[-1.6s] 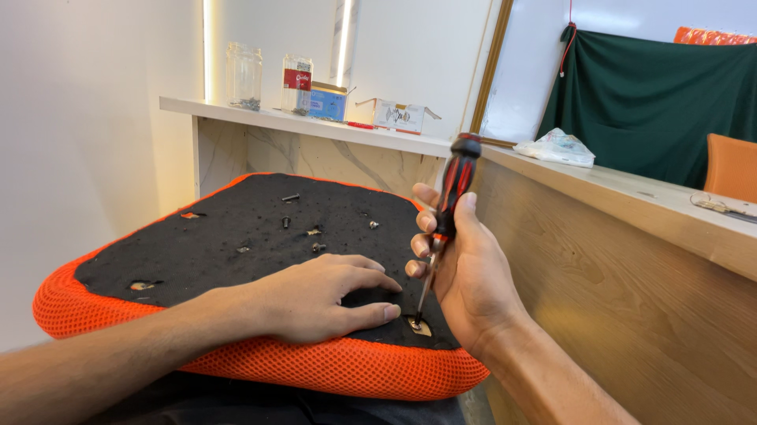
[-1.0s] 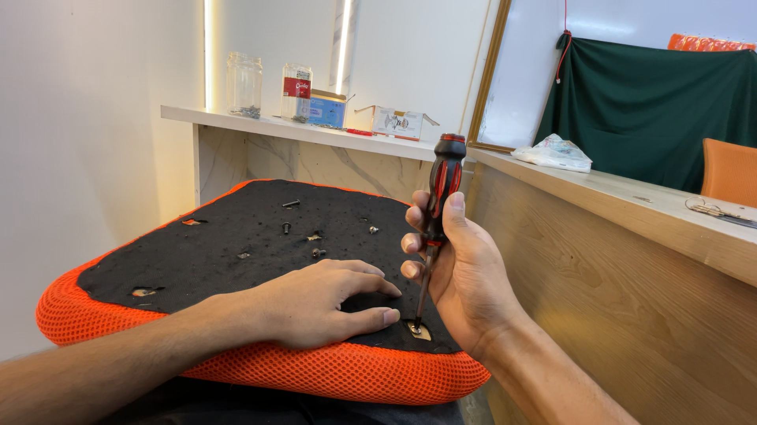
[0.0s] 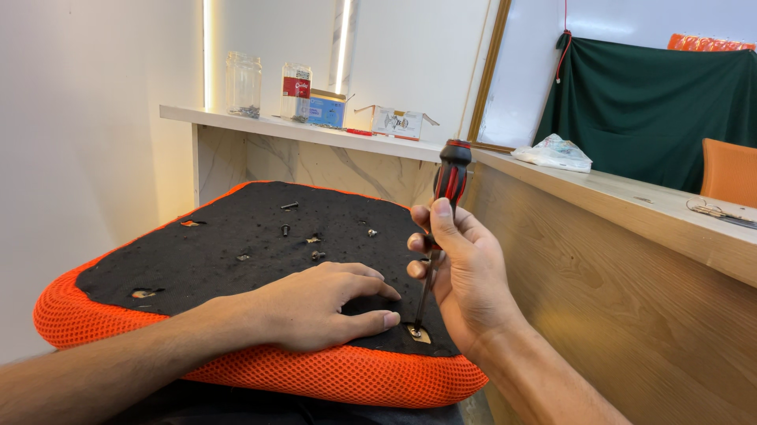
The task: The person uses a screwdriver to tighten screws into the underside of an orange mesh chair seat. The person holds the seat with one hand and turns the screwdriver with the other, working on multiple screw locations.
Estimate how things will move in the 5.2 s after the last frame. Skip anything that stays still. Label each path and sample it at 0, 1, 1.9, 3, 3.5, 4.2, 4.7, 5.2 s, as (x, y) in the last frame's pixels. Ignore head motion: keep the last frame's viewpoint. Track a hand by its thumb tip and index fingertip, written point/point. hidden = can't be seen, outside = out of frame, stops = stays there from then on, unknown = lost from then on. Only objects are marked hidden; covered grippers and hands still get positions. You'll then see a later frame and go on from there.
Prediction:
red and black screwdriver: (440, 224) (461, 227) (425, 221) (446, 221) (447, 224) (450, 223) (474, 233) (469, 229)
left hand: (391, 322)/(395, 301) (391, 319)/(395, 299) (393, 321)/(391, 302) (392, 322)/(398, 299) (392, 321)/(393, 301) (390, 321)/(394, 298) (390, 322)/(401, 303) (393, 322)/(403, 315)
right hand: (448, 202)/(426, 212) (445, 201)/(435, 219) (433, 203)/(402, 207) (426, 221)/(429, 219) (440, 221)/(428, 213) (431, 218)/(431, 230) (489, 184)/(480, 178) (453, 200)/(477, 151)

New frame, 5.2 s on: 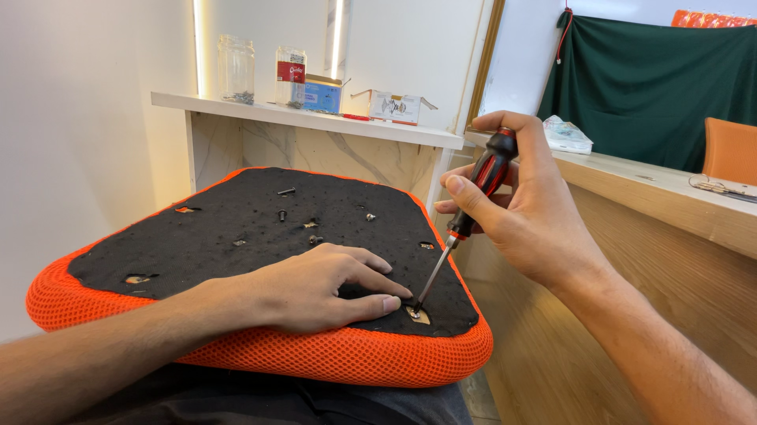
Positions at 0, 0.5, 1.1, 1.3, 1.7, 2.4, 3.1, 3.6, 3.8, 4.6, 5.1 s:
red and black screwdriver: (470, 211) (446, 203) (451, 205) (448, 204) (450, 204) (442, 203) (436, 202) (442, 205) (438, 202) (440, 204) (447, 203)
right hand: (453, 182)/(478, 132) (435, 198)/(442, 118) (436, 185)/(453, 121) (427, 189)/(438, 117) (434, 182)/(440, 110) (429, 200)/(464, 120) (426, 205)/(446, 121) (420, 208)/(452, 126) (410, 191)/(427, 103) (451, 177)/(435, 175) (464, 181)/(428, 186)

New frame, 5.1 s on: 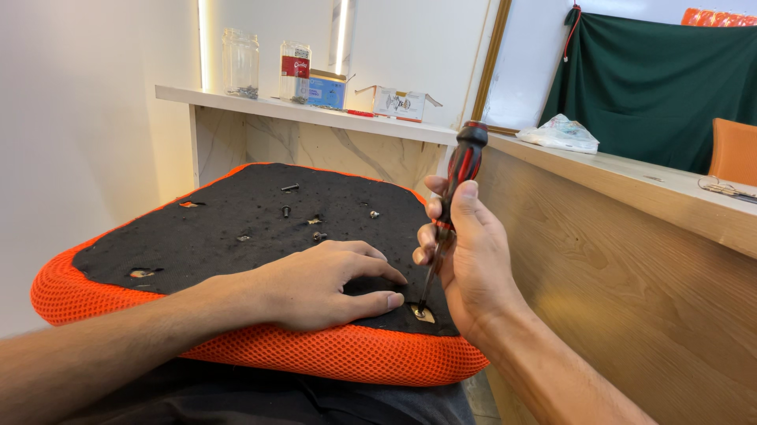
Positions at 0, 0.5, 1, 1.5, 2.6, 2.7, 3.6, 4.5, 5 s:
red and black screwdriver: (452, 204) (442, 203) (445, 200) (446, 202) (433, 201) (437, 201) (445, 202) (450, 204) (441, 202)
right hand: (470, 182)/(432, 186) (461, 185)/(424, 190) (450, 175)/(428, 193) (454, 174)/(434, 190) (459, 174)/(413, 186) (461, 174)/(418, 185) (472, 179)/(425, 190) (475, 182)/(435, 186) (449, 179)/(424, 193)

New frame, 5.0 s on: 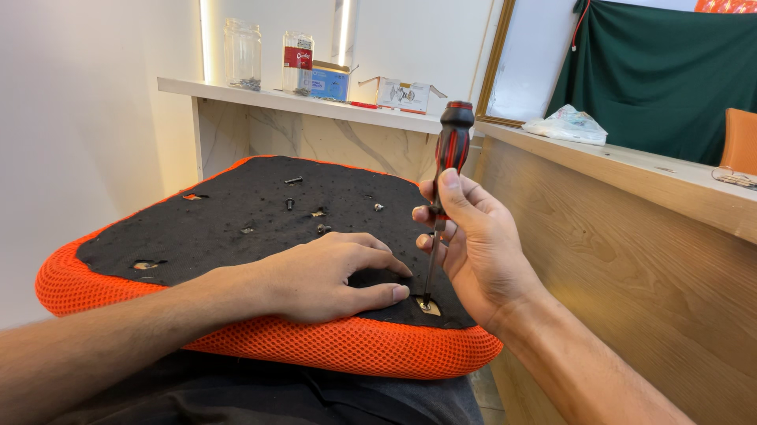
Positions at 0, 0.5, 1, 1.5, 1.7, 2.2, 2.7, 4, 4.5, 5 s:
red and black screwdriver: (445, 191) (448, 192) (450, 194) (447, 193) (455, 193) (459, 194) (451, 194) (461, 194) (449, 195) (446, 194)
right hand: (453, 168)/(427, 183) (475, 164)/(430, 175) (476, 163)/(426, 161) (447, 178)/(428, 178) (450, 201)/(424, 166) (472, 167)/(439, 178) (482, 160)/(418, 170) (495, 159)/(428, 162) (486, 167)/(419, 177) (474, 170)/(418, 182)

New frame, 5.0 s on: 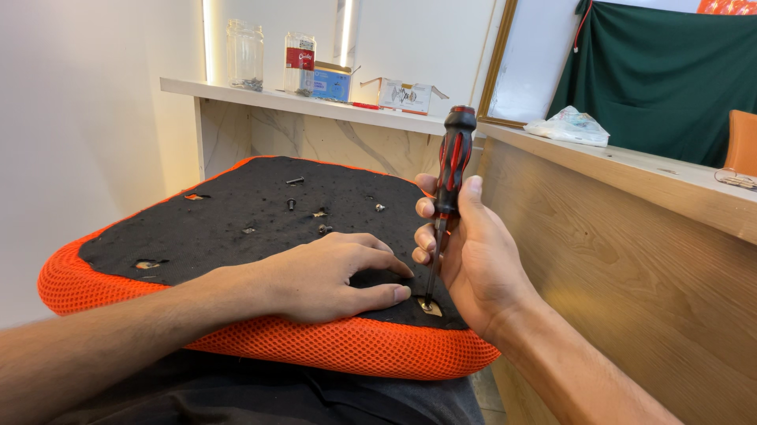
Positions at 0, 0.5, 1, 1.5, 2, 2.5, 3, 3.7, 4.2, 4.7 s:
red and black screwdriver: (447, 195) (463, 196) (458, 194) (454, 194) (456, 195) (453, 195) (465, 199) (476, 199) (465, 198) (465, 194)
left hand: (403, 297)/(405, 280) (400, 297)/(405, 280) (402, 298)/(406, 280) (400, 297)/(405, 280) (401, 298)/(408, 279) (401, 299)/(405, 281) (401, 298)/(406, 281) (401, 298)/(407, 283) (401, 303)/(413, 295) (401, 304)/(416, 302)
right hand: (475, 171)/(420, 183) (494, 166)/(442, 178) (486, 163)/(434, 178) (473, 173)/(432, 185) (482, 171)/(433, 187) (474, 173)/(436, 190) (469, 201)/(446, 175) (500, 170)/(458, 170) (491, 170)/(448, 166) (486, 167)/(446, 162)

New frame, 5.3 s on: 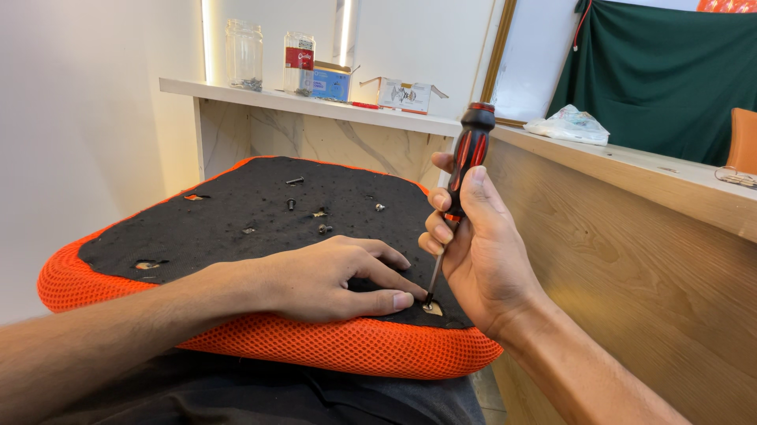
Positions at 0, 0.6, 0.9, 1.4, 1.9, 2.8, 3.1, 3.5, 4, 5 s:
right hand: (484, 164)/(438, 158) (489, 163)/(445, 163) (491, 163)/(446, 158) (465, 173)/(430, 171) (477, 174)/(440, 181) (477, 171)/(441, 178) (488, 151)/(424, 156) (493, 151)/(428, 162) (492, 158)/(430, 165) (466, 178)/(435, 179)

